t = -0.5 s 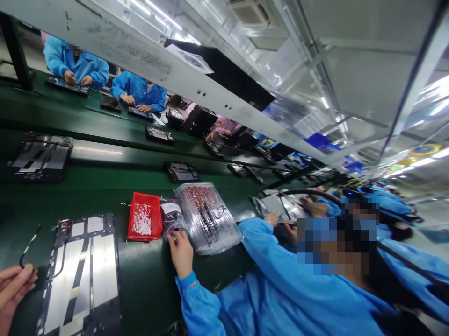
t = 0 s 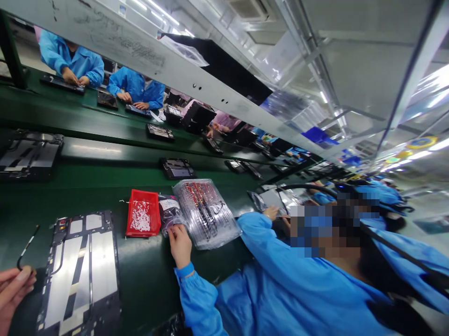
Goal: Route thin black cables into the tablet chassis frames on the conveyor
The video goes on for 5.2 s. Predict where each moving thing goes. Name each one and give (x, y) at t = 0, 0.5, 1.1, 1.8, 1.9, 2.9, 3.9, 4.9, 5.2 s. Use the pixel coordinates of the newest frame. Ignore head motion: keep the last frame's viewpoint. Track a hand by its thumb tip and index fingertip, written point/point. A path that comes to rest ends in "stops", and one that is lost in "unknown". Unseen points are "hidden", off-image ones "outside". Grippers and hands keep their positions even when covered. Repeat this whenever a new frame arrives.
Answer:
thin black cable: hidden (30, 249) (93, 255) (116, 274) (118, 275) (131, 220) (141, 207) (139, 205) (136, 206)
right hand: (170, 228)/(167, 230) (168, 242)/(166, 246) (101, 265)/(101, 277) (92, 258)/(89, 272) (92, 258)/(89, 272) (151, 211)/(149, 211) (157, 203)/(156, 204) (152, 202)/(151, 209) (150, 211)/(142, 207)

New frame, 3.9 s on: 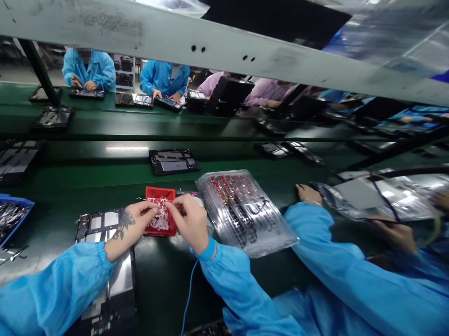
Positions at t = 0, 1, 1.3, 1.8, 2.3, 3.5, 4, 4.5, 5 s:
thin black cable: (161, 204) (155, 203) (151, 205) (152, 204) (120, 212) (79, 258) (78, 249) (84, 244) (83, 244)
left hand: (158, 208)/(161, 209) (155, 207)/(157, 211) (151, 208)/(157, 207) (147, 211)/(153, 211) (113, 209)/(119, 201) (72, 264)/(79, 248) (72, 264)/(75, 258) (71, 266)/(88, 254) (71, 265)/(88, 254)
right hand: (166, 203)/(166, 203) (160, 201)/(161, 208) (158, 212)/(150, 207) (162, 203)/(163, 210) (113, 220)/(116, 227) (82, 260)/(86, 264) (80, 247)/(83, 251) (87, 246)/(86, 246) (89, 245)/(91, 240)

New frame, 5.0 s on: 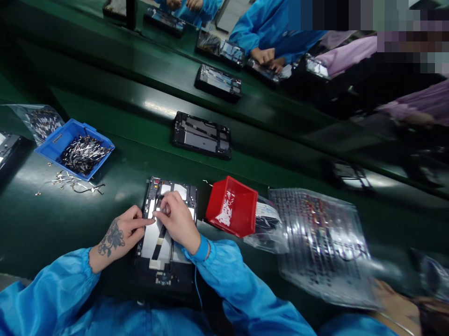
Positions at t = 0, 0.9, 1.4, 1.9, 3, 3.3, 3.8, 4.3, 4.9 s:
black tablet chassis frame: (166, 235) (170, 234) (167, 193) (167, 116) (117, 102) stops
black tablet chassis frame: (202, 135) (191, 132) (198, 113) (230, 166) (159, 223) stops
thin black cable: hidden hidden hidden hidden hidden hidden hidden (127, 211) (212, 237)
left hand: (141, 224)/(156, 220) (156, 287)/(170, 258) (156, 230)/(166, 206) (161, 142)/(163, 127) unknown
right hand: (156, 212)/(161, 210) (214, 140)/(228, 140) (231, 100)/(236, 101) (298, 147)/(297, 141) (285, 273)/(275, 260) (266, 251)/(257, 245) (268, 247)/(263, 243) (246, 273)/(246, 266) (216, 270)/(225, 270)

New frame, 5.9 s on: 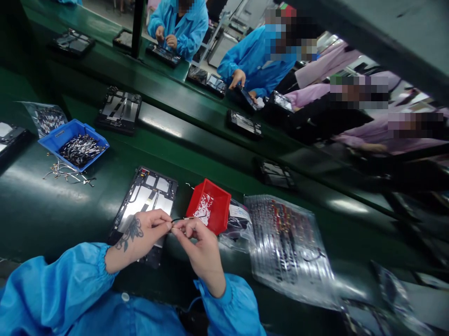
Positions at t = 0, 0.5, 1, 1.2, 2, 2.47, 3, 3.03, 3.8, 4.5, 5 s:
thin black cable: (184, 219) (190, 225) (204, 216) (223, 210) (230, 205) (228, 202) (223, 203) (223, 203) (184, 185) (141, 207) (134, 195)
left hand: (174, 224)/(174, 226) (179, 226)/(174, 226) (200, 231)/(194, 218) (217, 223)/(216, 218) (225, 207)/(231, 212) (225, 206)/(225, 207) (224, 209)/(228, 215) (224, 210)/(229, 216) (189, 187)/(188, 188) (133, 213)/(128, 222) (121, 200)/(126, 195)
right hand: (176, 227)/(189, 239) (175, 229)/(191, 237) (218, 210)/(213, 213) (230, 209)/(226, 215) (233, 211)/(227, 212) (237, 194)/(232, 199) (224, 207)/(215, 205) (223, 207)/(216, 206) (196, 201)/(194, 203) (137, 210)/(143, 220) (134, 202)/(139, 210)

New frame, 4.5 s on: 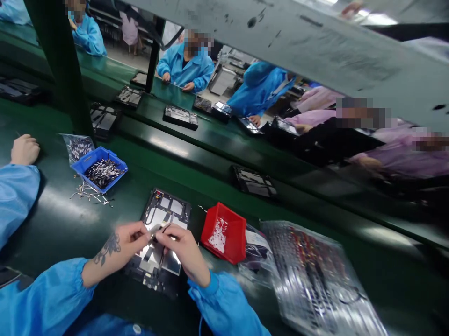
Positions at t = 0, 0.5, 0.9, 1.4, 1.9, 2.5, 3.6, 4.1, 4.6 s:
black tablet chassis frame: (161, 241) (161, 241) (161, 241) (161, 241) (161, 241) (161, 241) (171, 204) (178, 149) (165, 145)
black tablet chassis frame: (255, 182) (255, 182) (255, 182) (255, 182) (255, 182) (255, 182) (255, 182) (235, 170) (227, 166)
thin black cable: (159, 231) (149, 218) (150, 219) (149, 218) (153, 218) (153, 218) hidden hidden hidden
left hand: (151, 237)/(146, 246) (137, 223)/(141, 218) (143, 228)/(142, 221) (143, 230)/(144, 225) (143, 229)/(155, 230) (143, 229)/(155, 230) (154, 234)/(169, 220) (167, 173)/(174, 159) (93, 207)/(95, 207)
right hand: (156, 234)/(160, 245) (149, 225)/(153, 234) (151, 227)/(153, 237) (149, 220)/(149, 222) (157, 218)/(156, 218) (156, 217)/(156, 218) unknown

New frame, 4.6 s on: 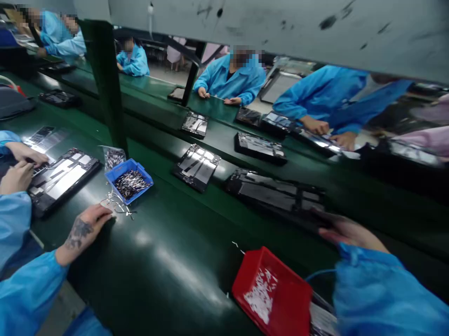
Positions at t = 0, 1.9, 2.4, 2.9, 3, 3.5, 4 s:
black tablet chassis frame: (277, 198) (183, 263) stops
thin black cable: hidden hidden hidden (165, 283) (174, 275) (192, 275) (200, 308)
red plastic parts bin: (272, 294) (267, 277) stops
right hand: (314, 197)/(311, 212) (285, 259)/(281, 256) outside outside outside outside outside

